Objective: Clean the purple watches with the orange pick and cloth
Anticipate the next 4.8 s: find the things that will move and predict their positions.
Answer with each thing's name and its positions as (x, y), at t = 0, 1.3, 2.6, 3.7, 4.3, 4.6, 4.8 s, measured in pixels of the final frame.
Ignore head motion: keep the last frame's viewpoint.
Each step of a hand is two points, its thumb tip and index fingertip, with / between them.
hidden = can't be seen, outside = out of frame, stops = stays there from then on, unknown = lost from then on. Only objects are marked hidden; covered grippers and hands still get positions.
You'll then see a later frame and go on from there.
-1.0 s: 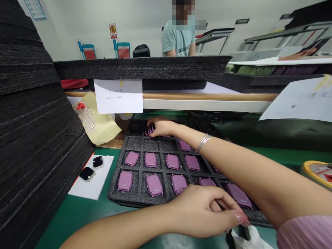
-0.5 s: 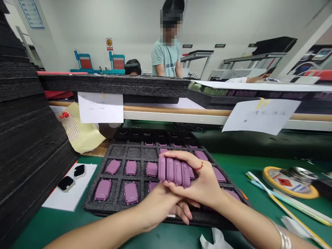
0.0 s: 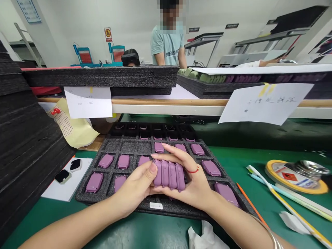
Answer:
stack of purple watches: (169, 174) (170, 179) (165, 181) (163, 187) (167, 178) stops
left hand: (160, 162)/(168, 173) (179, 198)/(173, 176) (181, 201)/(178, 176) (173, 195)/(179, 177) (180, 203)/(171, 158) (178, 204)/(173, 175) (179, 203)/(172, 176)
right hand: (155, 184)/(163, 145) (156, 192)/(168, 145) (154, 190)/(160, 150) (174, 182)/(151, 150) (154, 192)/(170, 139) (152, 192)/(164, 145) (152, 193)/(167, 139)

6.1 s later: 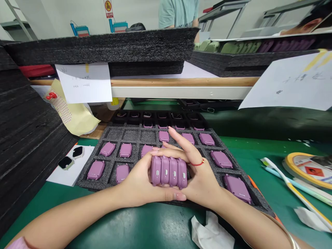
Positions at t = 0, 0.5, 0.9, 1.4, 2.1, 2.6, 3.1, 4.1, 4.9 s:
stack of purple watches: (169, 172) (170, 173) (167, 174) (163, 174) (167, 183) (167, 185) (166, 184) (165, 179) (155, 169)
left hand: (190, 202)/(174, 157) (170, 176)/(172, 160) (176, 176)/(171, 157) (183, 187)/(172, 158) (181, 196)/(181, 171) (180, 194)/(183, 176) (184, 203)/(171, 157) (182, 195)/(173, 156) (174, 192)/(168, 160)
right hand: (153, 187)/(166, 132) (156, 182)/(168, 131) (155, 182)/(156, 147) (154, 182)/(163, 140) (189, 149)/(161, 136) (187, 152)/(155, 140) (166, 200)/(164, 168) (196, 183)/(192, 154) (177, 171)/(177, 179)

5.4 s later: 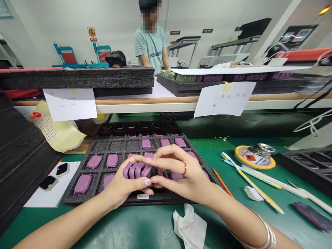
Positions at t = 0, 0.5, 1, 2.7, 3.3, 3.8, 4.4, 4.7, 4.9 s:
stack of purple watches: (139, 171) (145, 180) (148, 185) hidden hidden (138, 175) (142, 179) stops
orange pick: (223, 182) (223, 182) (222, 174) (173, 147) (172, 148) (172, 149) (181, 154) (180, 159) (180, 158)
left hand: (154, 179)/(147, 163) (161, 191)/(154, 171) (162, 191)/(153, 173) unknown
right hand: (152, 178)/(146, 167) (162, 192)/(159, 194) (217, 168)/(220, 165) (160, 145)/(155, 159) unknown

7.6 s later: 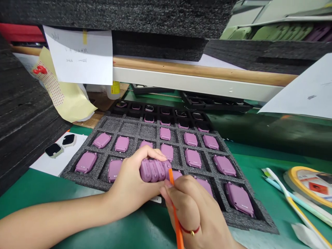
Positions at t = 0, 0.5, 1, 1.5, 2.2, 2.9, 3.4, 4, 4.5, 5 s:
stack of purple watches: (156, 170) (155, 170) (156, 171) (160, 173) (164, 172) (163, 173) (157, 175) stops
orange pick: (176, 215) (242, 186) (192, 217) (190, 218) (195, 210) (199, 203) (209, 192) (221, 178) (230, 191) (225, 186)
left hand: (172, 182)/(162, 163) (174, 185)/(161, 164) (171, 181)/(162, 163) (171, 184)/(165, 166) (172, 183)/(166, 166) (172, 183)/(165, 165) (177, 196)/(160, 166) (184, 202)/(164, 168) (177, 196)/(166, 168) (176, 194)/(164, 169)
right hand: (171, 187)/(164, 203) (205, 165)/(197, 165) (180, 192)/(168, 195) (175, 191)/(163, 191) unknown

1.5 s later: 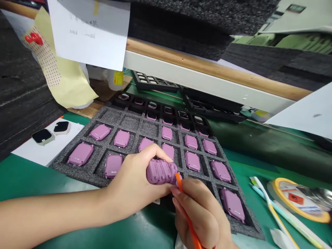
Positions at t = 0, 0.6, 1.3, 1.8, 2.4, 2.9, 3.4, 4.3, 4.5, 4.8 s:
orange pick: (190, 221) (194, 214) (199, 206) (211, 197) (227, 184) (235, 197) (229, 192) (205, 207) (212, 211) (213, 213)
left hand: (173, 185)/(168, 165) (173, 184)/(169, 166) (173, 184)/(169, 165) (181, 199)/(164, 166) (189, 207)/(170, 168) (180, 198)/(170, 169) (178, 196)/(168, 169) (174, 188)/(164, 167) stops

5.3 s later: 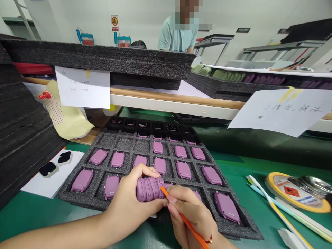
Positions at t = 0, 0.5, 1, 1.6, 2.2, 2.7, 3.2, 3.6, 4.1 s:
stack of purple watches: (150, 189) (150, 188) (149, 187) (147, 185) (148, 185) (151, 191) (153, 191) (156, 194) (154, 192)
orange pick: (187, 222) (196, 220) (208, 209) (229, 189) hidden hidden hidden hidden hidden
small white cloth: (292, 239) (292, 239) (292, 239) (303, 240) outside (209, 180) (166, 191) (170, 198) (179, 193)
left hand: (164, 199)/(155, 181) (166, 199)/(155, 181) (165, 195)/(154, 180) (167, 192)/(154, 174) (169, 192)/(154, 172) (166, 202)/(159, 182) (171, 204)/(162, 184) (172, 206)/(163, 185) (171, 206)/(161, 184)
right hand: (170, 200)/(165, 201) (172, 199)/(171, 200) (180, 187)/(180, 194) (285, 213)/(289, 224) (323, 178)/(331, 174) (212, 175)/(211, 175) (180, 195)/(167, 194) (183, 197)/(168, 196) (180, 187)/(179, 192)

